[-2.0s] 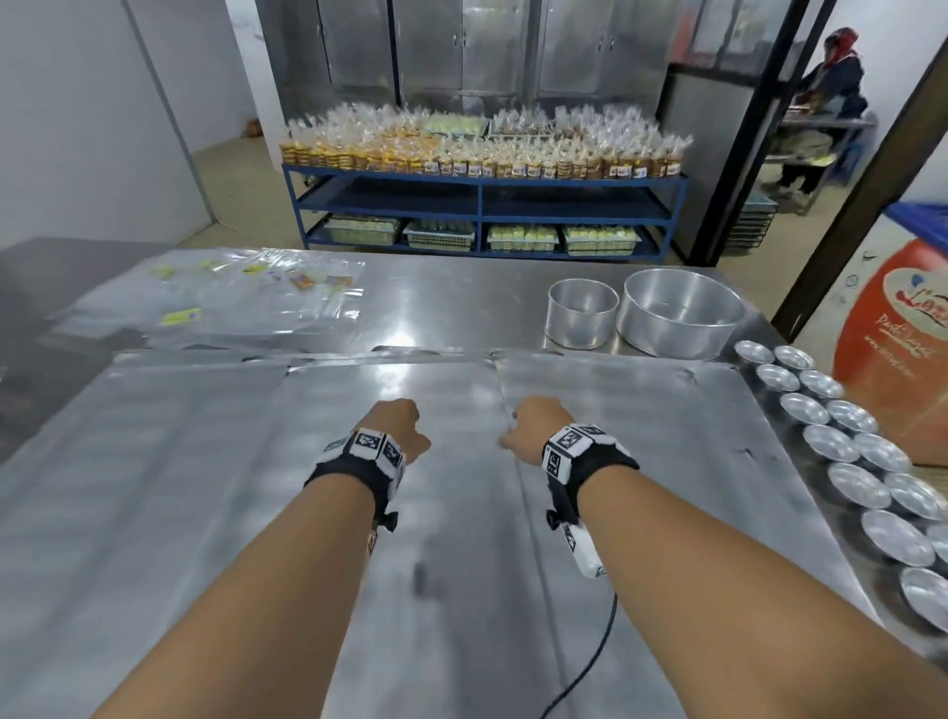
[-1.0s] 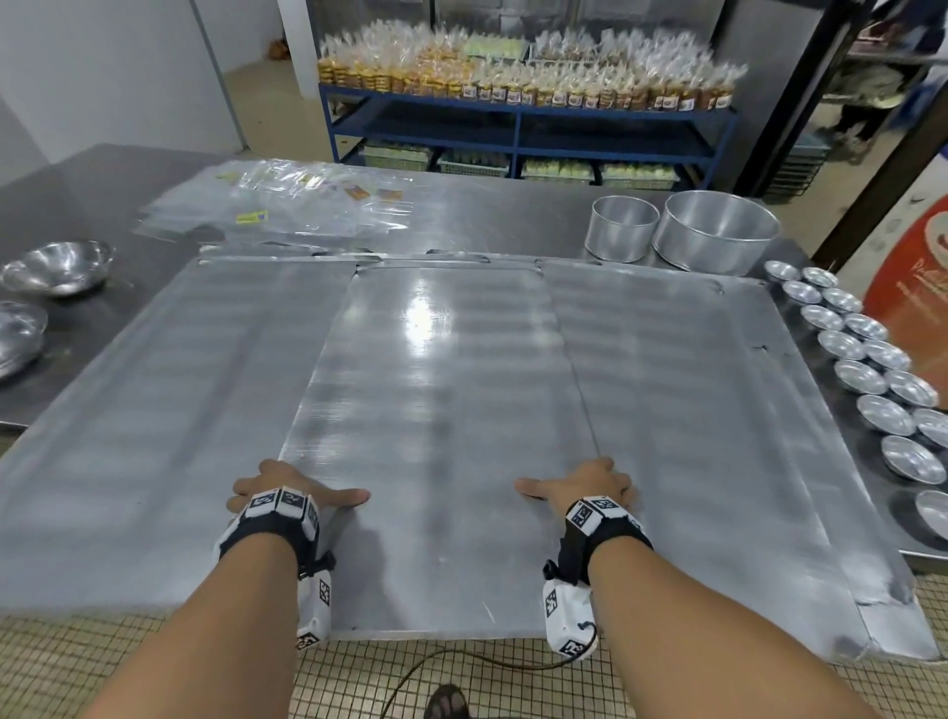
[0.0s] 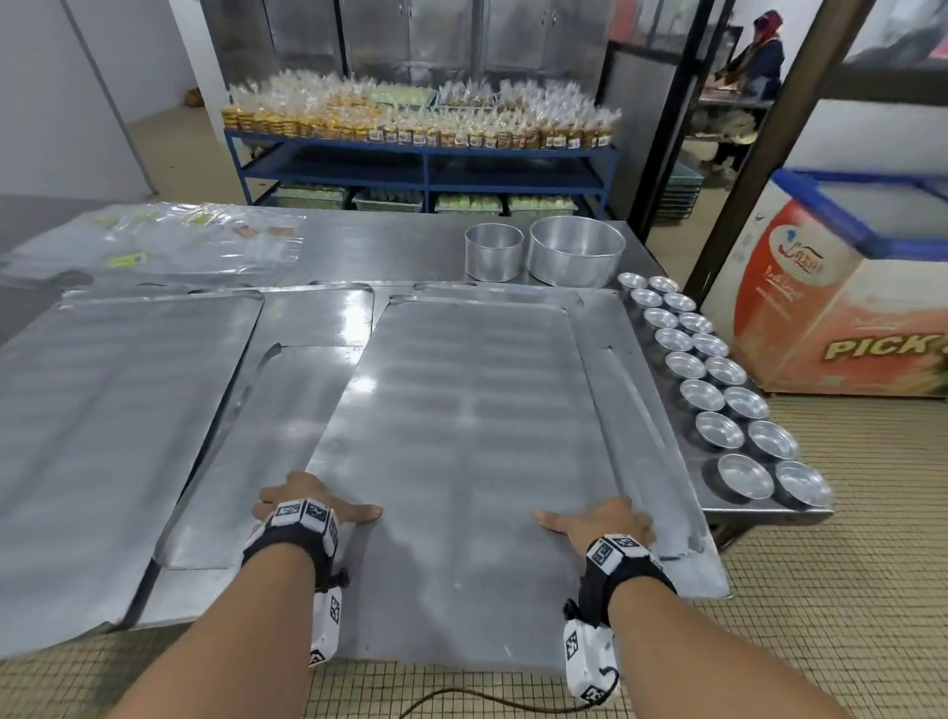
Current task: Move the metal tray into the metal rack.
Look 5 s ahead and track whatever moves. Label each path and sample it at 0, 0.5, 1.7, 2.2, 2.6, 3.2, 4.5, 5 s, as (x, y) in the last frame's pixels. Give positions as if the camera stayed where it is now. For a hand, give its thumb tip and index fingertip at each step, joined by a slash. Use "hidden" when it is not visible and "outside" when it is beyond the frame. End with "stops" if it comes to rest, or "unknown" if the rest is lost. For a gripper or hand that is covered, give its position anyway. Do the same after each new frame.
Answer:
large flat metal tray: (467, 445) (489, 424) (489, 422) (465, 430) (452, 451) (422, 483) outside outside
left hand: (384, 513)/(298, 498) (412, 484)/(337, 469) (412, 467)/(340, 494) (385, 488)/(322, 495) (351, 499)/(298, 507) (291, 506)/(252, 517) outside/(85, 710) outside
right hand: (533, 516)/(614, 511) (559, 495)/(622, 496) (559, 480)/(615, 512) (545, 501)/(599, 536) (536, 532)/(588, 563) (510, 591)/(572, 627) outside unknown

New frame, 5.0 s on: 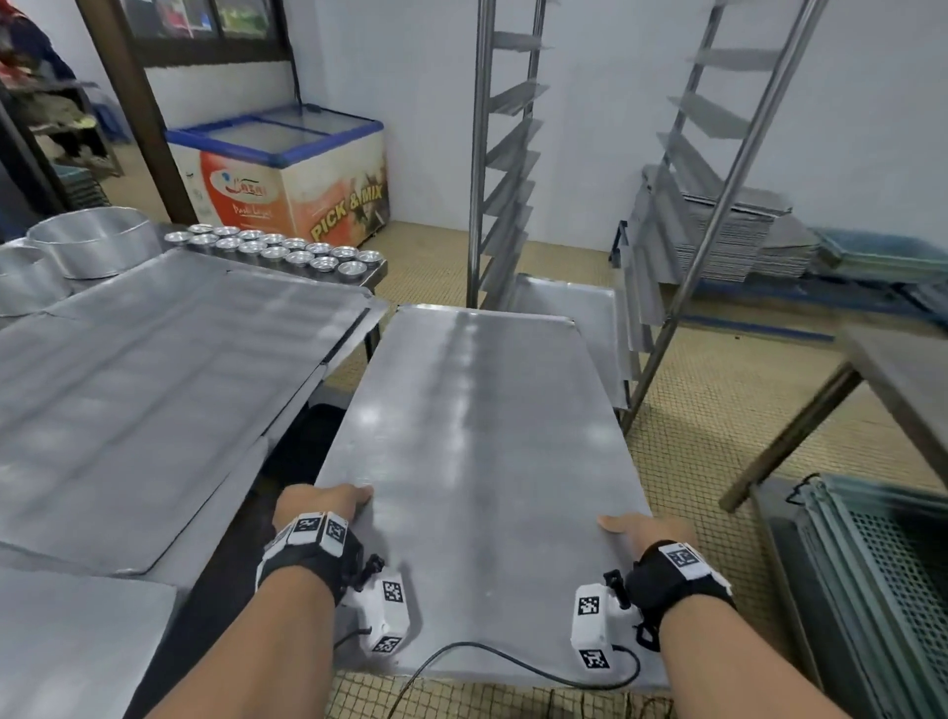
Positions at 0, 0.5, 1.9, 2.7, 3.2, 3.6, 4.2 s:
large flat metal tray: (486, 460) (518, 453) (562, 306) (571, 271) stops
left hand: (372, 492)/(335, 510) (420, 466)/(385, 475) (496, 353)/(465, 364) (510, 322)/(484, 334) (508, 319)/(475, 323) (521, 352)/(511, 336) (510, 371)/(513, 345)
right hand: (588, 516)/(625, 537) (626, 534)/(671, 570) (622, 387)/(651, 414) (614, 347)/(633, 364) (617, 343)/(642, 361) (600, 362)/(610, 355) (602, 388)/(595, 361)

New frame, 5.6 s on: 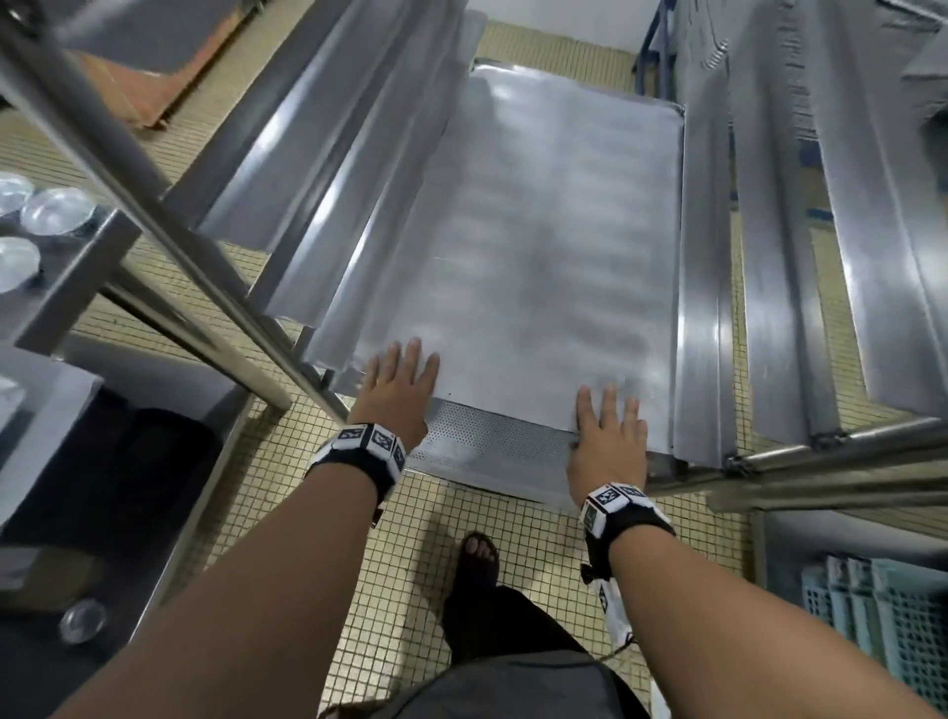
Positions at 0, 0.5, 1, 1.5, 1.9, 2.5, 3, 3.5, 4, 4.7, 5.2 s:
large flat metal tray: (541, 245) (494, 329) hidden hidden hidden hidden hidden hidden hidden hidden hidden
large flat metal tray: (8, 393) (8, 393) (8, 393) outside outside outside outside outside outside outside outside
left hand: (410, 410)/(434, 347) (154, 570)/(154, 542) outside outside outside outside outside outside outside outside outside
right hand: (584, 448)/(588, 383) (377, 507)/(395, 493) outside outside outside outside outside outside outside outside outside

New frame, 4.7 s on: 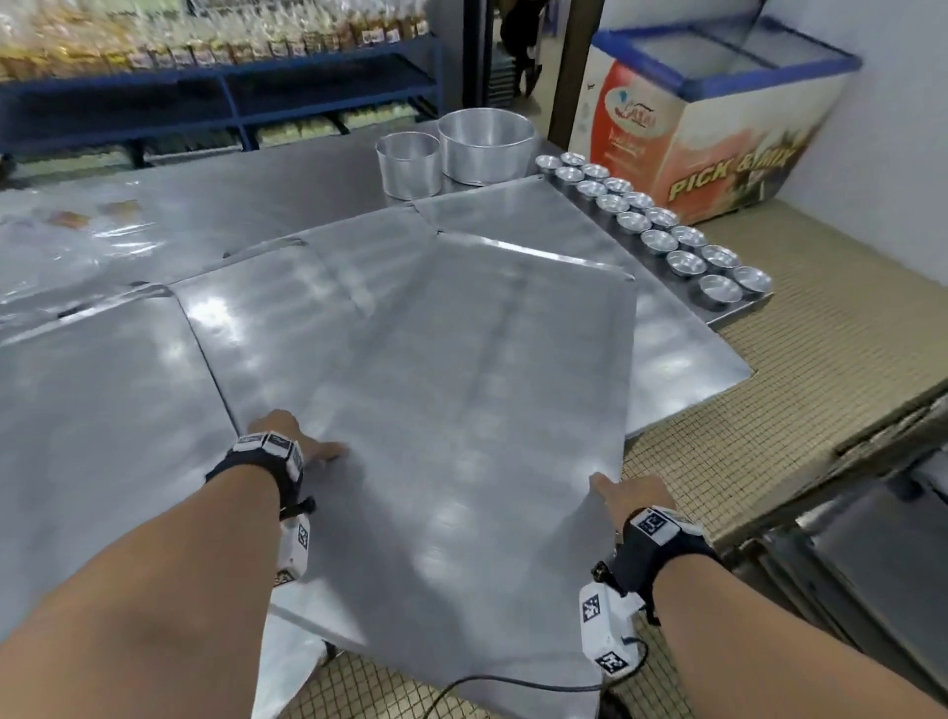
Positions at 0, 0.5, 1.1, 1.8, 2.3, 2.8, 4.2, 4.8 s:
large flat metal tray: (481, 437) (461, 476) (417, 643) outside outside outside outside (116, 614)
left hand: (355, 448)/(298, 463) (310, 544)/(232, 548) outside outside outside outside outside outside
right hand: (594, 477)/(611, 505) (579, 481)/(607, 501) (542, 536)/(572, 548) (349, 620)/(383, 603) (257, 599)/(278, 585) (228, 532)/(245, 520) (179, 569)/(238, 563) (336, 618)/(391, 617)

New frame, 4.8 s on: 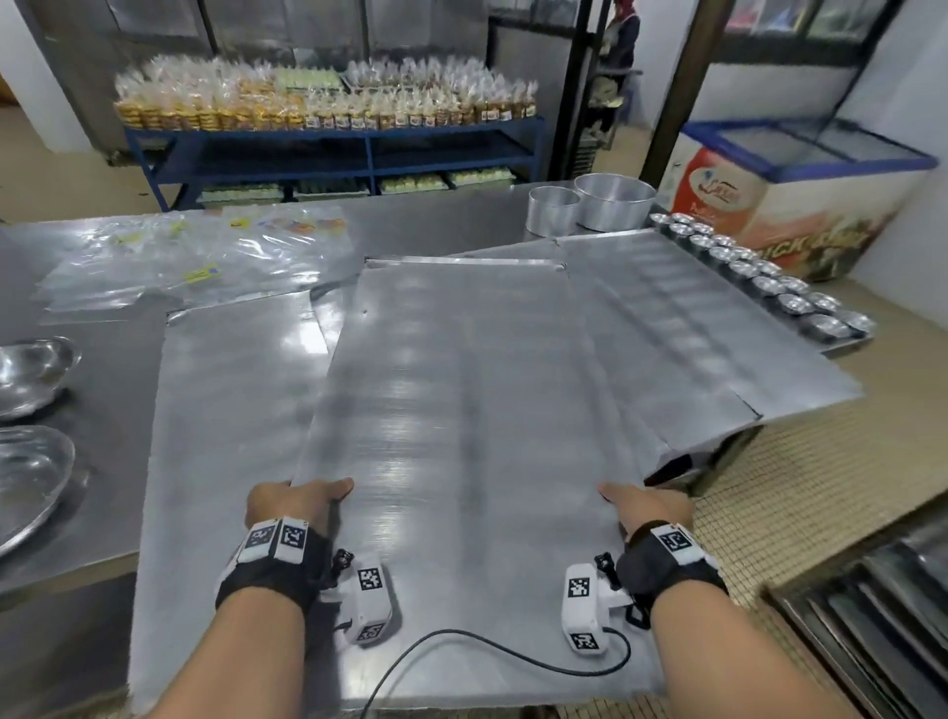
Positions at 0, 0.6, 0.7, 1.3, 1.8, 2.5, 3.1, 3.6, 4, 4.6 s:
large flat metal tray: (471, 445) (727, 494) (762, 507) (926, 626) outside outside outside outside outside outside
left hand: (347, 480)/(313, 489) (587, 476)/(548, 475) (616, 477)/(577, 478) (744, 520)/(707, 496) (906, 609)/(851, 581) outside/(933, 592) outside outside outside outside
right hand: (592, 483)/(619, 498) (890, 619)/(912, 652) (933, 651)/outside outside outside outside outside outside outside outside

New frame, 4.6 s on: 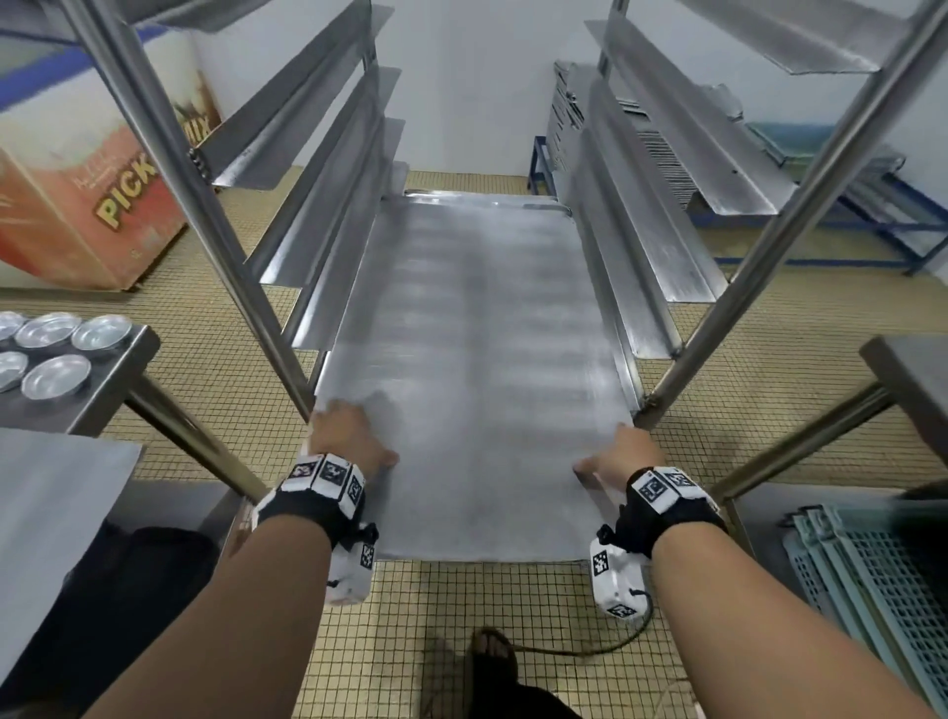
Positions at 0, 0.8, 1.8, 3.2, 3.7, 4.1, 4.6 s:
large flat metal tray: (474, 363) (470, 346) (482, 268) hidden hidden hidden hidden
left hand: (397, 457)/(359, 427) (403, 534)/(397, 438) (405, 409)/(406, 341) outside outside outside unknown
right hand: (578, 463)/(616, 444) (555, 528)/(549, 461) (552, 408)/(540, 359) outside outside outside outside

